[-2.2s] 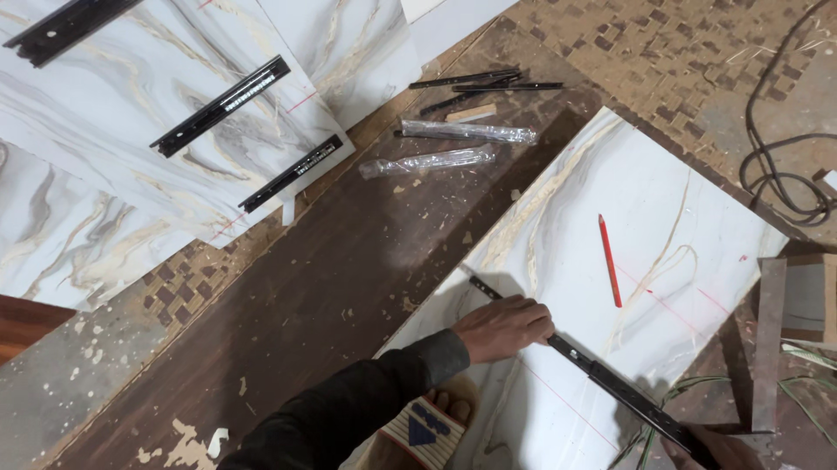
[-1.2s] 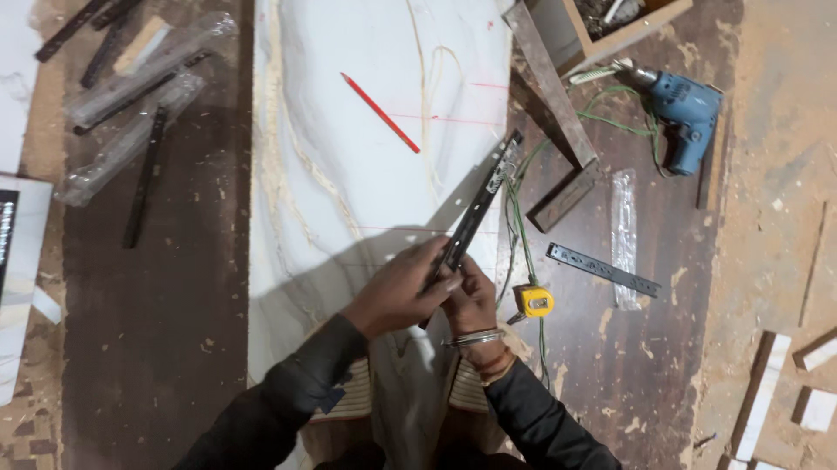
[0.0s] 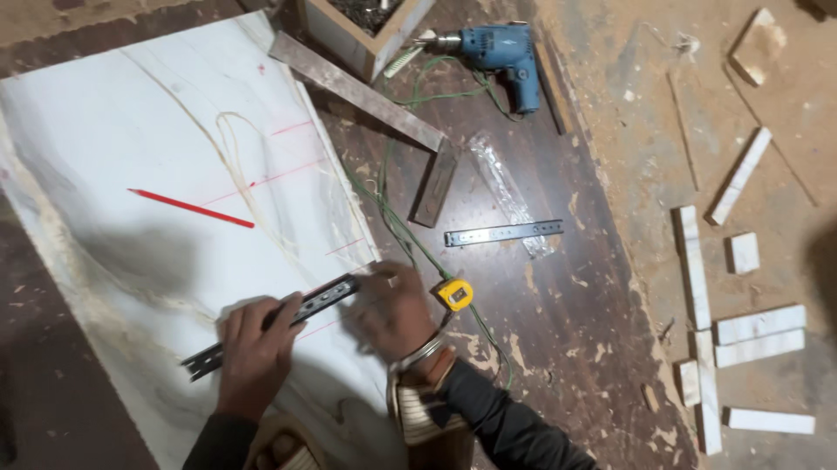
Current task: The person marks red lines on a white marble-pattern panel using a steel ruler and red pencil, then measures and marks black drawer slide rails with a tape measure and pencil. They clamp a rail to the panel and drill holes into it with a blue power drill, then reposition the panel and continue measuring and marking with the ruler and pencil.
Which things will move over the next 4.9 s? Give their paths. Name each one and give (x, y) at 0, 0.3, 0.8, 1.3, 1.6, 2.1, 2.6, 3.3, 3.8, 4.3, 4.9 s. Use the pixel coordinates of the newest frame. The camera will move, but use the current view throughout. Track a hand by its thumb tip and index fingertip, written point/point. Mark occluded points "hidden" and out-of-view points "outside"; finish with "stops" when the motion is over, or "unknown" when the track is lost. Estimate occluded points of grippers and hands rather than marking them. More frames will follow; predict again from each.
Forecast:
black drawer slide rail with ball bearings: (271, 326) (272, 328) (262, 333) (286, 338) (277, 342) (287, 320) (289, 319) (289, 318) (293, 326) (293, 330) (296, 323)
narrow wooden strip: (556, 86) (556, 86) (556, 86) (551, 73) (537, 171) (391, 263) (389, 262) (373, 264) (372, 267) (371, 269) (377, 264)
left hand: (299, 328)/(297, 300) (300, 326)/(298, 300) (278, 341)/(281, 309) (295, 337)/(299, 317) (300, 347)/(294, 322) (312, 321)/(306, 297) (319, 317)/(312, 292) (329, 313)/(319, 289) (332, 320)/(325, 294) stops
right hand: (366, 307)/(372, 274) (461, 245)/(472, 228) (532, 287)/(551, 277) (538, 104)/(559, 88) (531, 171)/(552, 166) (401, 316)/(406, 271) (402, 305)/(411, 277) (390, 290)/(390, 267) (391, 295)/(389, 278) (391, 301)/(390, 280) (395, 292)/(402, 284)

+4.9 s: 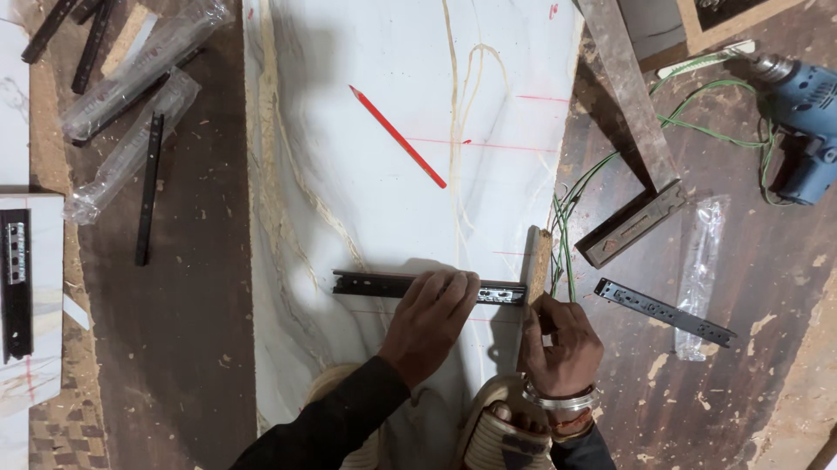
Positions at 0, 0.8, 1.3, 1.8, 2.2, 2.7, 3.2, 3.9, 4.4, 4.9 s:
black drawer slide rail with ball bearings: (429, 287) (424, 289) (423, 291) (428, 287) (428, 286) (427, 284) (433, 277) (445, 276) (444, 284) (443, 287)
narrow wooden strip: (538, 277) (544, 277) (542, 276) (538, 274) (540, 275) (603, 290) (621, 280) stops
left hand: (458, 309)/(473, 274) (461, 304)/(474, 277) (450, 307)/(473, 278) (456, 308)/(476, 275) (457, 307)/(476, 275) (468, 299)/(475, 273) (471, 295)/(476, 269) (471, 292)/(477, 269) (473, 297)/(479, 270) (469, 300)/(474, 271)
right hand: (531, 308)/(538, 300) (527, 316)/(534, 298) (525, 315)/(534, 295) (527, 311)/(536, 294) (527, 310)/(538, 294) (591, 302)/(606, 289) (531, 280)/(556, 261) (522, 287)/(546, 254) (606, 322)/(639, 307) (703, 176)/(798, 155)

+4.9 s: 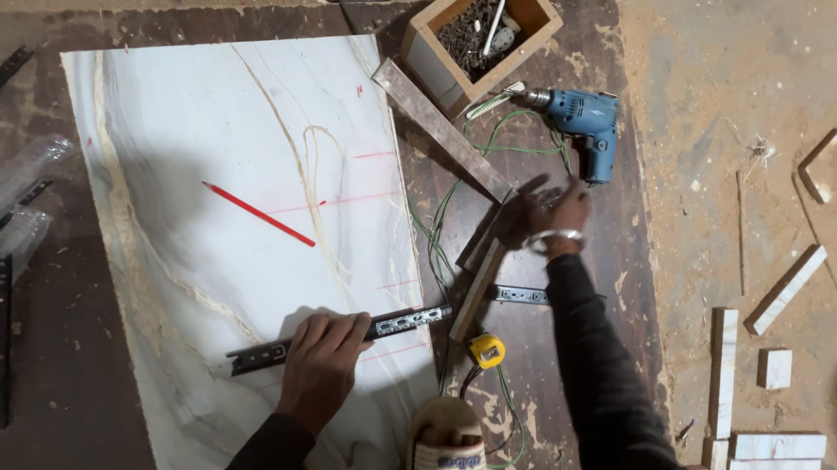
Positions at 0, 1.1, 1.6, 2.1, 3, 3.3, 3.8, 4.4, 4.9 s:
black drawer slide rail with ball bearings: (340, 339) (334, 362) (337, 365) (336, 362) (334, 354) (332, 355) (333, 349) (336, 344) (339, 339)
blue power drill: (582, 115) (582, 115) (582, 115) (582, 115) (582, 115) (582, 115) (582, 115) (561, 246) (581, 254)
small metal screw: hidden hidden hidden hidden hidden hidden (558, 161) (558, 161) (589, 161)
left hand: (368, 343)/(364, 315) (363, 364)/(360, 337) (364, 366)/(362, 341) (364, 364)/(362, 338) (360, 354)/(359, 326) (360, 357)/(358, 329) (364, 352)/(360, 326) (363, 349)/(362, 321) (370, 346)/(366, 318)
right hand: (528, 185)/(578, 155) (537, 187)/(550, 199) (453, 65)/(453, 55) (531, 58)/(529, 45) (540, 157)/(549, 160) (539, 164)/(547, 168) (554, 295)/(562, 303) (552, 256)/(548, 260) (591, 273)/(564, 269)

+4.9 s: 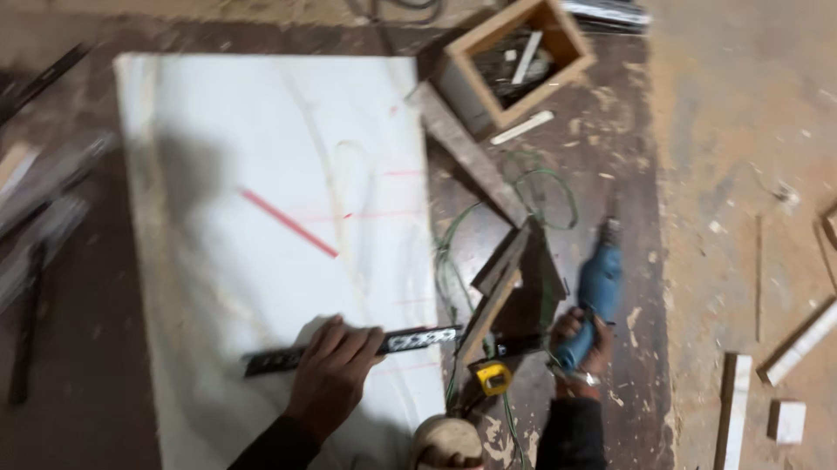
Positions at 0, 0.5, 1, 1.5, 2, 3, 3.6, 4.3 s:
black drawer slide rail with ball bearings: (351, 350) (374, 328) (358, 324) (343, 324) (339, 328) (396, 320) stops
blue power drill: (598, 287) (576, 334) (461, 353) (402, 364) (397, 366) (327, 408) (282, 425) (275, 424)
small metal screw: (615, 198) (382, 313) (303, 348) (196, 396) (193, 394) hidden hidden hidden
left hand: (380, 360)/(379, 332) (379, 344)/(385, 326) (386, 338)/(394, 326) (393, 331)/(392, 310) (393, 335)/(392, 313) (398, 339)/(399, 329) (402, 355)/(395, 340) (404, 362)/(395, 342)
right hand: (606, 307)/(579, 301) (595, 376)/(575, 328) (493, 390)/(484, 324) (440, 399)/(427, 340) (431, 398)/(428, 348) (398, 433)/(334, 354) (363, 432)/(292, 377) (356, 422)/(268, 388)

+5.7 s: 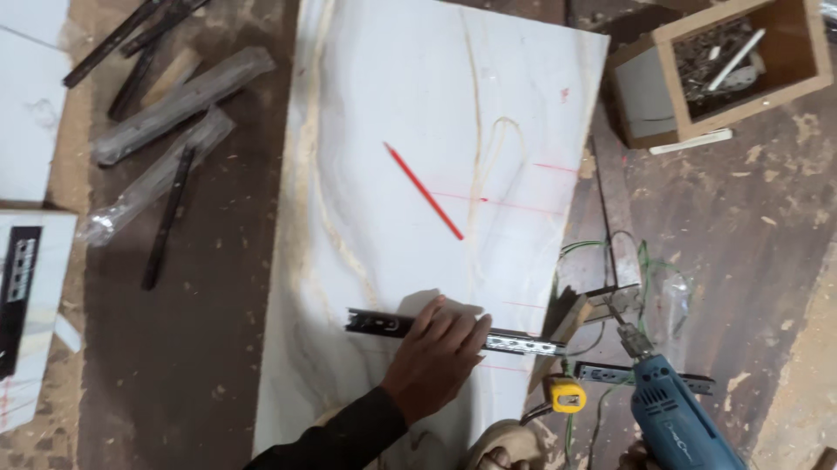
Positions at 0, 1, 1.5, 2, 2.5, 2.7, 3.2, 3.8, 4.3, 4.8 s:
blue power drill: (680, 420) outside outside outside (630, 457) outside outside outside outside outside
small metal screw: hidden hidden hidden hidden (502, 289) (499, 300) (488, 307) (497, 336) (585, 332) (577, 344)
left hand: (481, 358)/(488, 317) (679, 55)/(671, 57) unknown
right hand: (626, 421)/(647, 382) outside/(654, 447) outside outside outside/(659, 439) outside/(625, 463) outside/(620, 467) outside outside outside

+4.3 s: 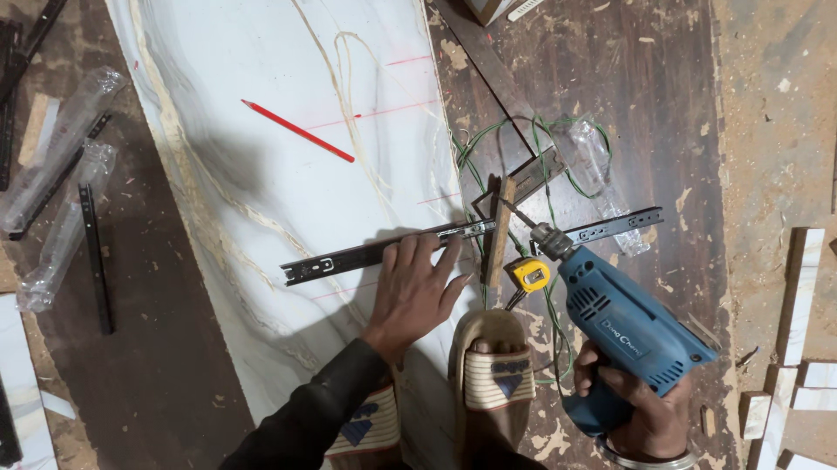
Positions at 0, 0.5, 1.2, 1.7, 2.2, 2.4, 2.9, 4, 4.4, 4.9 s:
blue power drill: (630, 324) (622, 324) (629, 324) (621, 325) (611, 330) (609, 331) (593, 345) (558, 331) (560, 326) (567, 326)
small metal screw: (505, 204) (502, 217) (503, 215) (494, 223) (484, 232) (472, 236) (451, 258) (435, 256) (436, 255) (442, 259)
left hand: (465, 277)/(454, 238) (439, 275)/(432, 241) (476, 287)/(476, 242) (404, 269)/(409, 248) (398, 267)/(410, 247) (405, 265)/(401, 238) (405, 265)/(395, 237) (397, 264)/(403, 254) stops
right hand: (614, 376)/(614, 324) (602, 377)/(609, 322) (607, 376)/(617, 322) (603, 375)/(607, 326) (597, 377)/(604, 324) (595, 378)/(600, 327) (587, 386)/(611, 326) (570, 373)/(586, 310) (573, 362)/(584, 298) (574, 360)/(586, 297)

